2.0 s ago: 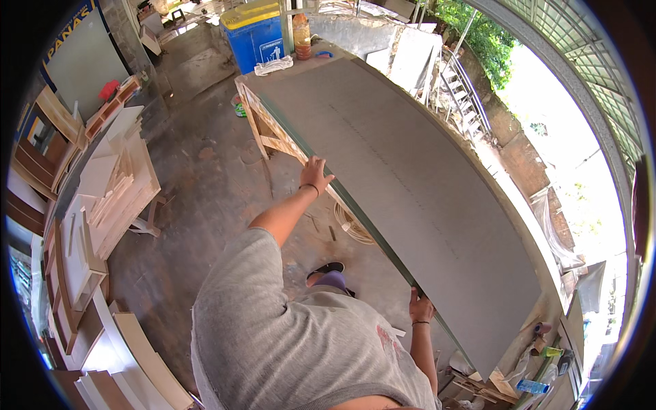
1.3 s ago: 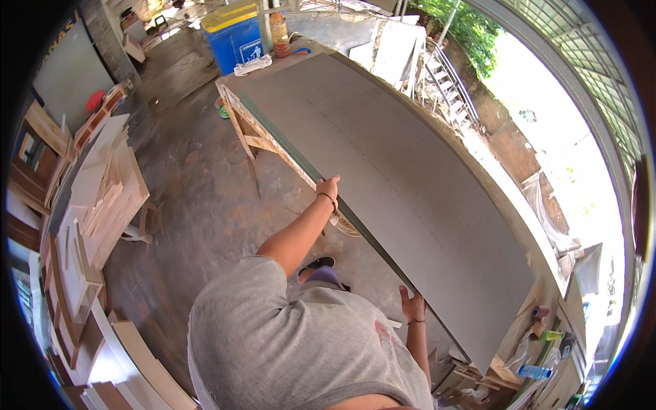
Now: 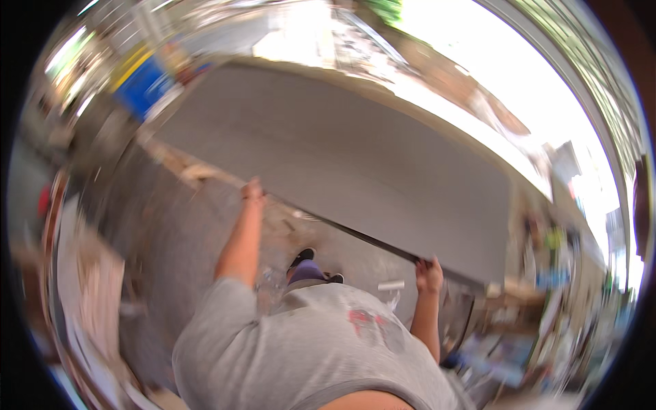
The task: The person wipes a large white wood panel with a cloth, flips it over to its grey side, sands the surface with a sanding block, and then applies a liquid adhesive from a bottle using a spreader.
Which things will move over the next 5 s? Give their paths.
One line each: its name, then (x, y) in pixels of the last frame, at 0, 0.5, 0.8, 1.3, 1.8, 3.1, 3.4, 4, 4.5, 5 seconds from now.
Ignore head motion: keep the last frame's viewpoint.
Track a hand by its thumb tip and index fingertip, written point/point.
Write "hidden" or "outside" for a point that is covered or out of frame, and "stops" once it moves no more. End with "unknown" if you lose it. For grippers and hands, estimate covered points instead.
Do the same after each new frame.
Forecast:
large grey laminate panel: (343, 159) (378, 174) (375, 181) (324, 164) (319, 158) (267, 111) (265, 106) (257, 121) (266, 134) (276, 137)
left hand: (256, 177)/(257, 182) (225, 182)/(227, 191) (223, 173)/(223, 181) (241, 176)/(239, 182) (245, 187)/(249, 197) (156, 165)/(161, 169) (162, 163)/(163, 167) (167, 159)/(169, 166) (173, 162)/(176, 173) (153, 106)/(157, 109)
right hand: (435, 256)/(429, 254) (414, 252)/(408, 254) (413, 245)/(408, 248) (413, 266)/(407, 269) (413, 265)/(407, 268) (198, 82)/(201, 76) (199, 76)/(202, 70) (175, 124)/(181, 112) (181, 126)/(192, 114) (171, 41)/(176, 48)

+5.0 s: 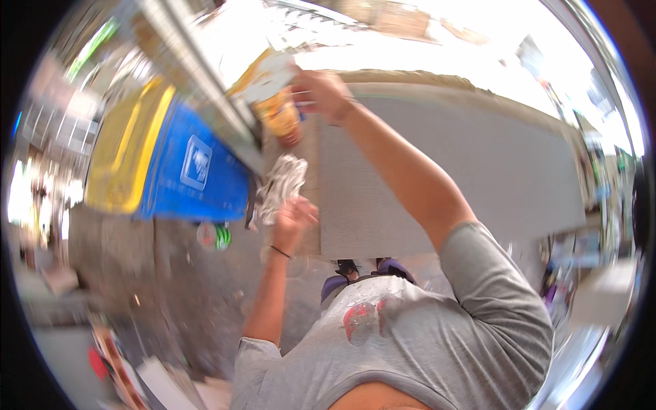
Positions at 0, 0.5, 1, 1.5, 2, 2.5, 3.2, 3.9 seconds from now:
orange adhesive bottle: (280, 115) (265, 117) (243, 122) (336, 175) (304, 166) (364, 133) (552, 129) (553, 134)
white glue-stained spreader: (264, 76) (259, 122) (501, 150) (543, 312) (542, 324) (561, 293) (575, 278) (582, 252)
left hand: (305, 204)/(308, 204) (263, 125)/(233, 113) (238, 109)/(208, 93) (326, 182)/(320, 161) (317, 181)/(295, 155) (358, 150)/(336, 124) (552, 139)/(552, 125) (545, 135)/(545, 119)
right hand: (295, 67)/(292, 81) (278, 139)/(280, 133) (513, 176)/(508, 162) (533, 324)/(535, 316) (533, 334)/(535, 327) (554, 304)/(555, 297) (571, 286)/(571, 281) (578, 260)/(578, 255)

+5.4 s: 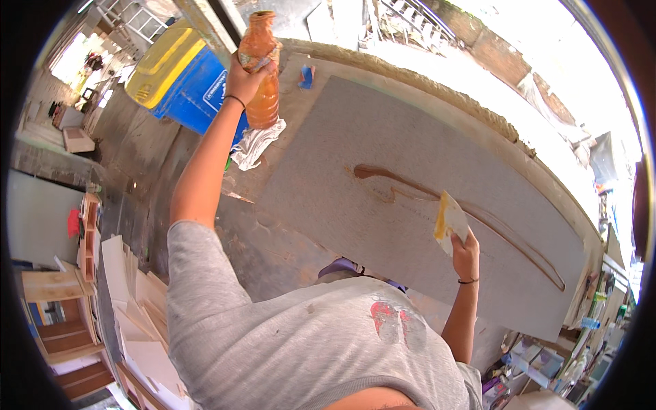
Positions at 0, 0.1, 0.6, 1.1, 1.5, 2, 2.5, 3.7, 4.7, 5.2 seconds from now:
large grey laminate panel: (430, 200) (430, 200) (430, 200) (430, 208) (443, 212) (432, 208) (419, 206) (422, 206) (412, 196) (393, 199)
orange adhesive bottle: (260, 72) (264, 72) (272, 75) (277, 84) stops
white glue-stained spreader: (450, 222) (458, 237) (486, 269) (484, 275) (490, 284) (496, 287) (483, 269) (442, 218) (272, 150) (330, 172)
left hand: (274, 64)/(247, 50) (280, 66)/(254, 57) (286, 80)/(260, 72) (282, 185)/(263, 173) (291, 192)/(274, 180) (298, 200)/(282, 187) (299, 202)/(286, 190) (290, 206)/(283, 194) (289, 205)/(287, 193) (279, 225)/(279, 222)
right hand: (456, 235)/(456, 223) (463, 250)/(464, 239) (490, 279)/(494, 271) (486, 284)/(488, 275) (491, 294)/(492, 284) (497, 295)/(498, 287) (480, 275)/(486, 265) (440, 207)/(448, 201) (280, 161)/(280, 144) (335, 186)/(336, 172)

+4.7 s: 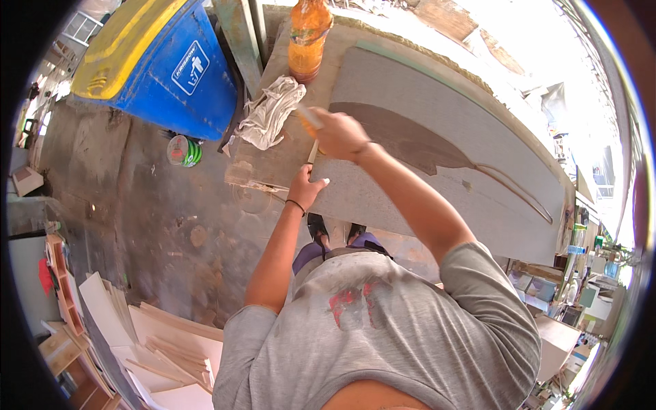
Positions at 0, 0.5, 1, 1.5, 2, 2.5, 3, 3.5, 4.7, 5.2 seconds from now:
large grey laminate panel: (456, 159) (446, 164) (451, 167) (452, 172) (455, 179) (470, 173) (450, 170) (453, 161) (455, 153) (452, 150)
white glue-stained spreader: (310, 120) (370, 141) (339, 150) (318, 181) (295, 223) (410, 120) (457, 156) (403, 104) (383, 87) (356, 56)
left hand: (325, 181)/(315, 169) (319, 207)/(315, 204) (300, 214)/(315, 212) (301, 214)/(314, 212) (297, 211)/(315, 208) (311, 126)/(320, 128) (346, 89)/(331, 80) (347, 92)/(355, 78) (346, 100)/(351, 90) (341, 97)/(345, 90)
right hand: (324, 132)/(318, 113) (380, 155)/(375, 140) (353, 168)/(339, 149) (336, 196)/(322, 179) (330, 232)/(307, 217) (401, 123)/(401, 117) (458, 151)/(460, 147) (403, 94)/(403, 97) (382, 78)/(383, 79) (367, 58)/(361, 53)

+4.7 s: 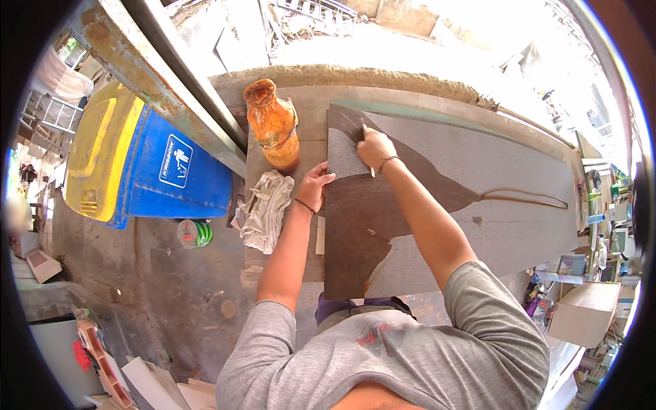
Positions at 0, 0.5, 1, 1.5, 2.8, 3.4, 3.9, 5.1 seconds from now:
large grey laminate panel: (456, 200) (453, 195) (457, 200) (455, 191) (459, 202) (456, 205) (454, 207) (469, 214)
white glue-stained spreader: (368, 149) (330, 132) (370, 155) (307, 171) (402, 123) (339, 182) (338, 269) (398, 169)
left hand: (334, 176)/(336, 162) (328, 172)/(330, 162) (314, 169)/(331, 168) (313, 174)/(331, 174) (380, 292)/(382, 299) (389, 278)/(390, 287) (389, 275)/(390, 285) (412, 279)/(414, 283)
right hand: (364, 141)/(365, 139) (342, 133)/(335, 126) (379, 168)/(379, 162) (329, 190)/(322, 180) (408, 136)/(404, 132) (357, 189)/(343, 183) (362, 268)/(353, 266) (416, 180)/(401, 170)

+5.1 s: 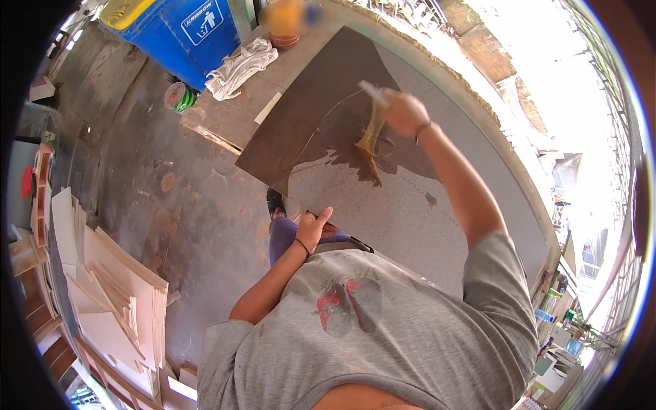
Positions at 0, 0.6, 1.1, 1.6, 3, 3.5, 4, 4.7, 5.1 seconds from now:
large grey laminate panel: (425, 184) (419, 187) (424, 191) (434, 201) (436, 198) (436, 198) (439, 207) (444, 208) (443, 211)
white glue-stained spreader: (375, 95) (269, 198) (404, 111) (301, 222) (398, 174) (357, 209) (482, 188) (396, 227) (467, 236)
left hand: (332, 211)/(332, 221) (340, 218)/(339, 223) (367, 228)/(365, 234) (365, 224)/(364, 229) (391, 245)/(389, 252) (400, 250)/(396, 254) (413, 256)/(409, 262) (418, 260)/(414, 264) (418, 263)/(413, 272)
right hand: (387, 114)/(378, 100) (295, 208)/(281, 202) (405, 121)/(397, 110) (326, 225)/(306, 213) (421, 191)/(407, 173) (379, 224)/(361, 212) (477, 185)/(473, 174) (425, 243)/(410, 226) (485, 239)/(469, 231)

